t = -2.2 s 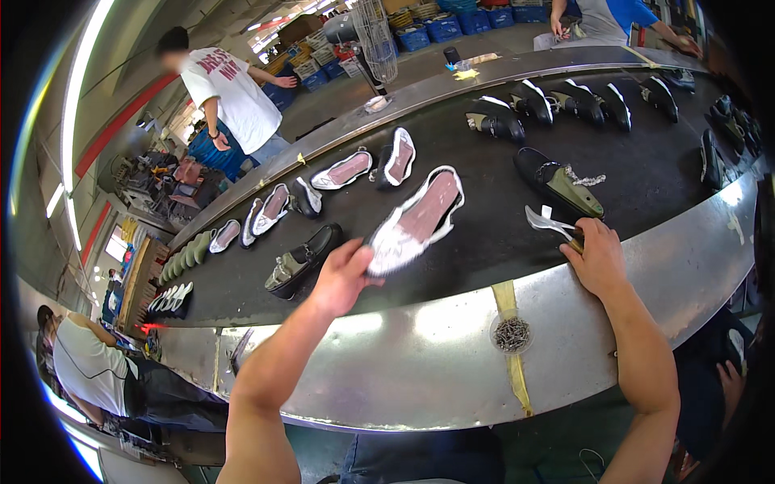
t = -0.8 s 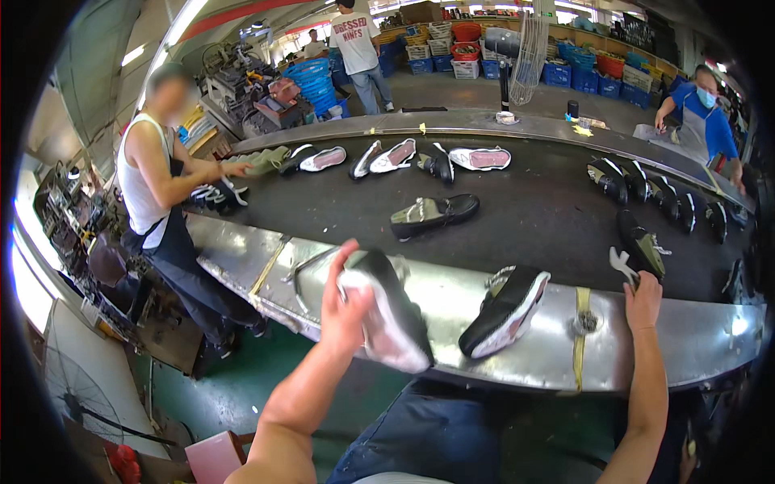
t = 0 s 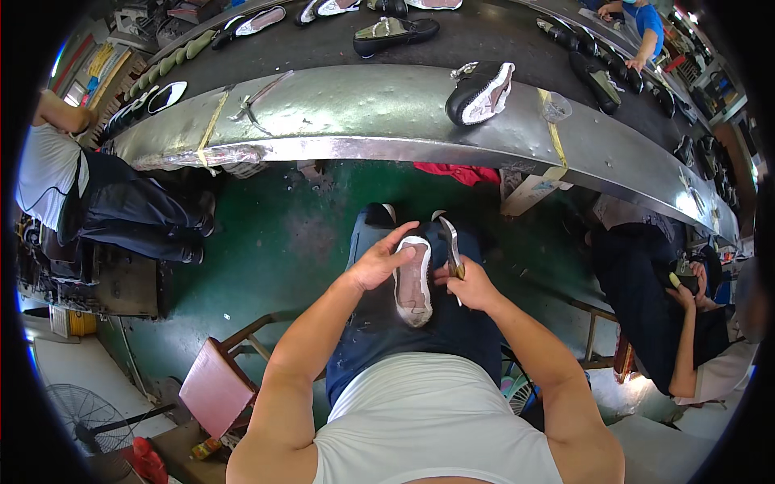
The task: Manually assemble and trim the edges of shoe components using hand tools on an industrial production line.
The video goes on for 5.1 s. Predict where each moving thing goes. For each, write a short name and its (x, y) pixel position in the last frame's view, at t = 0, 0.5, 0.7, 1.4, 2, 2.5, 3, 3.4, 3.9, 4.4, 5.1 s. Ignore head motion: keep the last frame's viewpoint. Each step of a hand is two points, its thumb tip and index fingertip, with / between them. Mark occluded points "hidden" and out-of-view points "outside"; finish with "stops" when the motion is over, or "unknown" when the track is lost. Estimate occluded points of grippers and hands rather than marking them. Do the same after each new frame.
black loafer on a last with white lining edge: (413, 278) (417, 271) (420, 271) (416, 273) (420, 271) (423, 272) (436, 267) (445, 269) (436, 280) (447, 282) (426, 277)
metal lasting pliers: (452, 247) (443, 269) (444, 267) (439, 258) (454, 254) (460, 247) (494, 247) (485, 242) (460, 299) (460, 300) (438, 300)
left hand: (415, 251)/(418, 223) (411, 239)/(413, 222) (415, 245)/(413, 224) (414, 245)/(415, 224) (421, 232)/(423, 223) (415, 232)/(416, 221) (437, 308)/(424, 240) (443, 283)/(436, 239) (421, 290)/(432, 278) (435, 318)/(422, 280) (398, 271)/(409, 273)
right hand: (443, 279)/(445, 265) (446, 297)/(442, 291) (446, 290)/(441, 290) (446, 282)/(448, 278) (437, 296)/(452, 278) (447, 277)/(449, 263) (471, 281)/(475, 259) (465, 277)/(467, 262) (471, 320)/(473, 313) (482, 314)/(475, 287) (456, 314)/(459, 303)

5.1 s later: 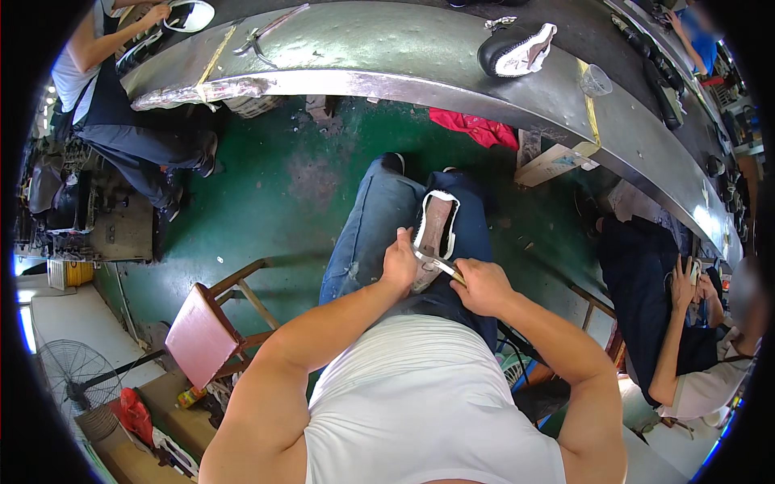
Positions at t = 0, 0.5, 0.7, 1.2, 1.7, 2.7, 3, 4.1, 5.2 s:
black loafer on a last with white lining edge: (432, 240) (446, 238) (443, 238) (440, 239) (438, 245) (448, 204) (446, 245) stops
metal lasting pliers: (441, 266) (465, 244) (473, 239) (478, 229) (454, 241) (507, 252) (497, 264) (458, 251) (475, 223)
left hand: (402, 228)/(413, 231) (430, 248)/(429, 221) (436, 249)/(438, 222) (435, 251)/(441, 225) (426, 259)/(412, 235) (457, 174)/(455, 145) (459, 241)/(448, 205) (442, 216)/(439, 211) (460, 230)/(440, 221)
right hand: (458, 285)/(463, 273) (480, 267)/(485, 259) (478, 263)/(487, 265) (485, 250)/(493, 253) (460, 260)/(469, 260) (499, 287)/(498, 282) (497, 294)/(495, 288) (459, 275)/(463, 275) (483, 241)/(489, 252)

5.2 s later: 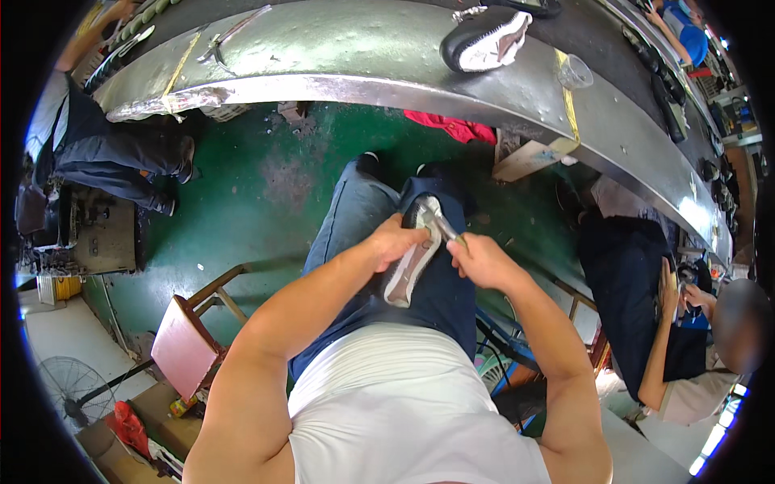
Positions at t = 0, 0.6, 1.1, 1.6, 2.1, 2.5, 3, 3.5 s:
black loafer on a last with white lining edge: (486, 40) (486, 40) (486, 40) (486, 40) (486, 40) (486, 40) (481, 40) (392, 213)
black loafer on a last with white lining edge: (412, 250) (418, 251) (427, 247) (422, 247) (393, 36) outside outside outside
metal lasting pliers: (444, 226) (443, 281) (447, 260) (466, 248) (621, 118) (621, 118) (618, 115) (622, 120)
left hand: (430, 233)/(410, 223) (433, 235)/(418, 223) (417, 270)/(393, 216) (416, 272)/(394, 223) (354, 51)/(385, 50) outside (520, 38)/(483, 22) (388, 174)/(387, 132)
right hand: (452, 245)/(461, 255) (461, 300)/(467, 290) (456, 281)/(462, 284) (473, 273)/(484, 258) (612, 137)/(628, 137) stops

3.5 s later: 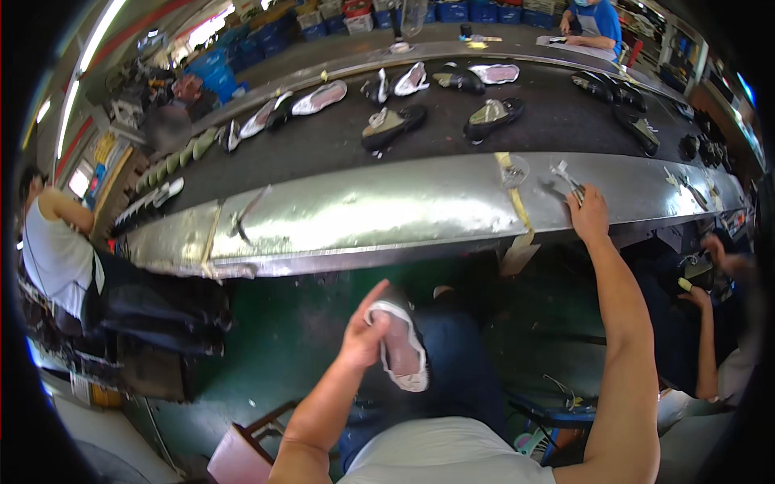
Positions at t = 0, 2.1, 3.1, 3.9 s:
black loafer on a last with white lining edge: (397, 342) (424, 354) (433, 377) (422, 357)
metal lasting pliers: (569, 181) (449, 406) stops
left hand: (388, 316)/(383, 282) (421, 370)/(417, 337) (422, 346)/(439, 358) (401, 293)/(426, 308)
right hand: (570, 197)/(583, 186) (455, 352)/(443, 368) (455, 377)/(465, 370) (440, 377)/(434, 339)

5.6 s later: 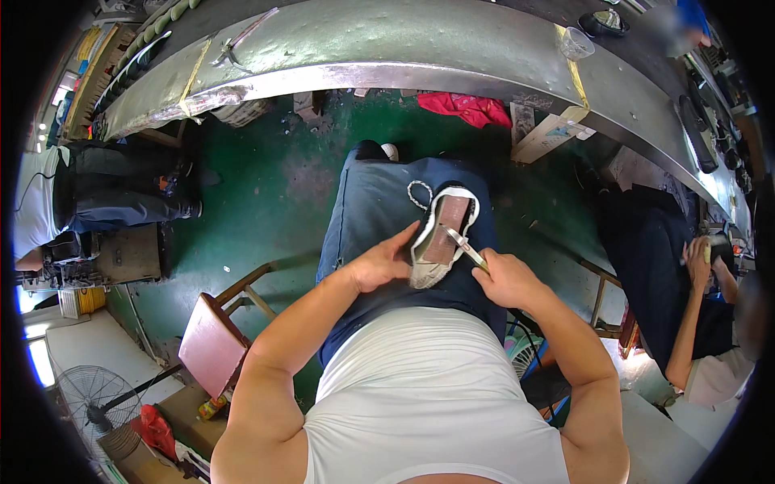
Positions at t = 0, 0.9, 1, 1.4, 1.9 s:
black loafer on a last with white lining edge: (442, 235) (422, 225) (422, 222) (432, 225) (430, 227)
metal lasting pliers: (467, 248) (425, 261) (430, 258) (454, 233) (441, 210)
left hand: (418, 268)/(426, 229) (389, 224)/(400, 223) (392, 225)/(398, 225) (420, 241)/(419, 212) (425, 251)/(432, 222)
right hand: (478, 273)/(486, 264) (449, 271)/(455, 262) (456, 274)/(462, 264) (477, 241)/(481, 234) (452, 228)/(468, 229)

